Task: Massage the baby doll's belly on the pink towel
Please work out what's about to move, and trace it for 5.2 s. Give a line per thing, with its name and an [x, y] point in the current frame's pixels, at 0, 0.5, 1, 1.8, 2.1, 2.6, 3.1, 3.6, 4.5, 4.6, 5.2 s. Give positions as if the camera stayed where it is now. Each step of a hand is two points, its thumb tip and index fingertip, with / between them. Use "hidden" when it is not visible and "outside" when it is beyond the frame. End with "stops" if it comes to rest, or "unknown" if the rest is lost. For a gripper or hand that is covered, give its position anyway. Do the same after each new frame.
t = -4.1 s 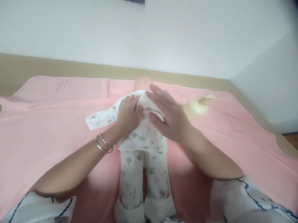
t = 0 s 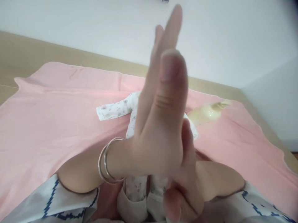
baby doll in white patterned pajamas: [134, 127] [134, 127] [134, 127] [151, 128] stops
left hand: [163, 48]/outside [231, 153]/[221, 112] [176, 97]/[175, 73] [148, 102]/[150, 94] [146, 101]/[149, 95] [146, 101]/[149, 95] [143, 101]/[149, 95] [143, 105]/[148, 97] [145, 105]/[149, 97] [145, 105]/[149, 98] [144, 106]/[147, 94]

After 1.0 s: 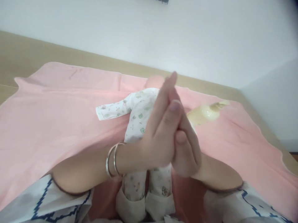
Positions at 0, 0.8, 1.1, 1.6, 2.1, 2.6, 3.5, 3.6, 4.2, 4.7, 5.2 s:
baby doll in white patterned pajamas: [143, 128] [150, 128] stops
left hand: [174, 97]/[173, 73] [147, 102]/[149, 94] [145, 101]/[149, 95] [145, 101]/[148, 95] [143, 101]/[148, 96] [143, 105]/[148, 97] [144, 105]/[149, 97] [144, 105]/[148, 98] [143, 106]/[146, 94] [148, 99]/[146, 93] [154, 110]/[156, 102]

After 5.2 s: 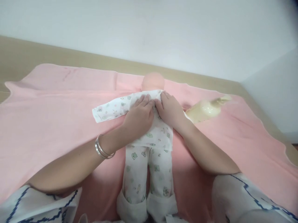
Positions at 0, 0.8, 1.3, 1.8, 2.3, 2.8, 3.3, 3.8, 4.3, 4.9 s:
left hand: [152, 109]/[154, 100] [152, 108]/[154, 102] [145, 98]/[148, 92] [147, 107]/[152, 99] [146, 102]/[149, 94] [150, 106]/[155, 102] [146, 98]/[147, 91] [145, 100]/[145, 92] [145, 98]/[147, 103] [145, 98]/[147, 102]
right hand: [157, 99]/[158, 97] [157, 99]/[157, 97] [152, 110]/[156, 99] [153, 103]/[156, 93] [149, 115]/[152, 102] [156, 102]/[157, 96] [156, 103]/[153, 105] [155, 101]/[155, 92] [155, 102]/[155, 91] [153, 110]/[154, 98]

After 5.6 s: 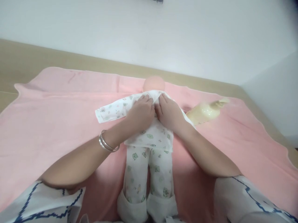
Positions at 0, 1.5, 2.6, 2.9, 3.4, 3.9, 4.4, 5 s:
left hand: [152, 107]/[154, 105] [150, 101]/[149, 98] [148, 108]/[148, 114] [146, 104]/[147, 110] [148, 98]/[147, 104] [148, 112]/[152, 112] [148, 102]/[149, 100] [150, 110]/[152, 104]
right hand: [157, 104]/[156, 98] [155, 108]/[156, 111] [153, 107]/[154, 97] [155, 106]/[154, 101] [154, 110]/[156, 100] [155, 103]/[159, 93] [153, 112]/[154, 101] [155, 108]/[156, 96]

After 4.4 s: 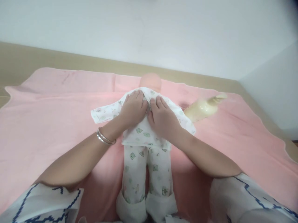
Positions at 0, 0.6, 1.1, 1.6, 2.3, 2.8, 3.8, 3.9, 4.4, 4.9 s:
left hand: [144, 100]/[146, 99] [147, 109]/[149, 103] [145, 101]/[144, 95] [146, 103]/[146, 100] [145, 99]/[144, 93] [145, 98]/[144, 93] [145, 99]/[144, 93] [145, 99]/[144, 92] [144, 98]/[145, 91] [195, 68]/[201, 73]
right hand: [149, 111]/[151, 99] [152, 106]/[153, 95] [151, 105]/[151, 95] [151, 106]/[153, 95] [150, 103]/[152, 92] [149, 107]/[146, 95] [151, 107]/[148, 90] [152, 105]/[150, 87] [148, 111]/[143, 97] [237, 64]/[222, 46]

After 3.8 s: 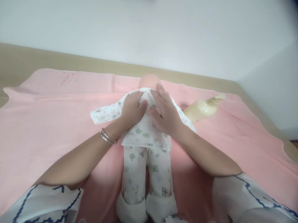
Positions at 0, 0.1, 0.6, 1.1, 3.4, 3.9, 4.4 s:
baby doll in white patterned pajamas: [147, 128] [147, 128] [149, 128] [143, 133] stops
left hand: [144, 99]/[144, 93] [144, 99]/[143, 93] [144, 99]/[145, 92] [194, 69]/[200, 74] unknown
right hand: [151, 107]/[148, 91] [152, 106]/[150, 88] [147, 112]/[143, 98] [235, 65]/[220, 47] unknown

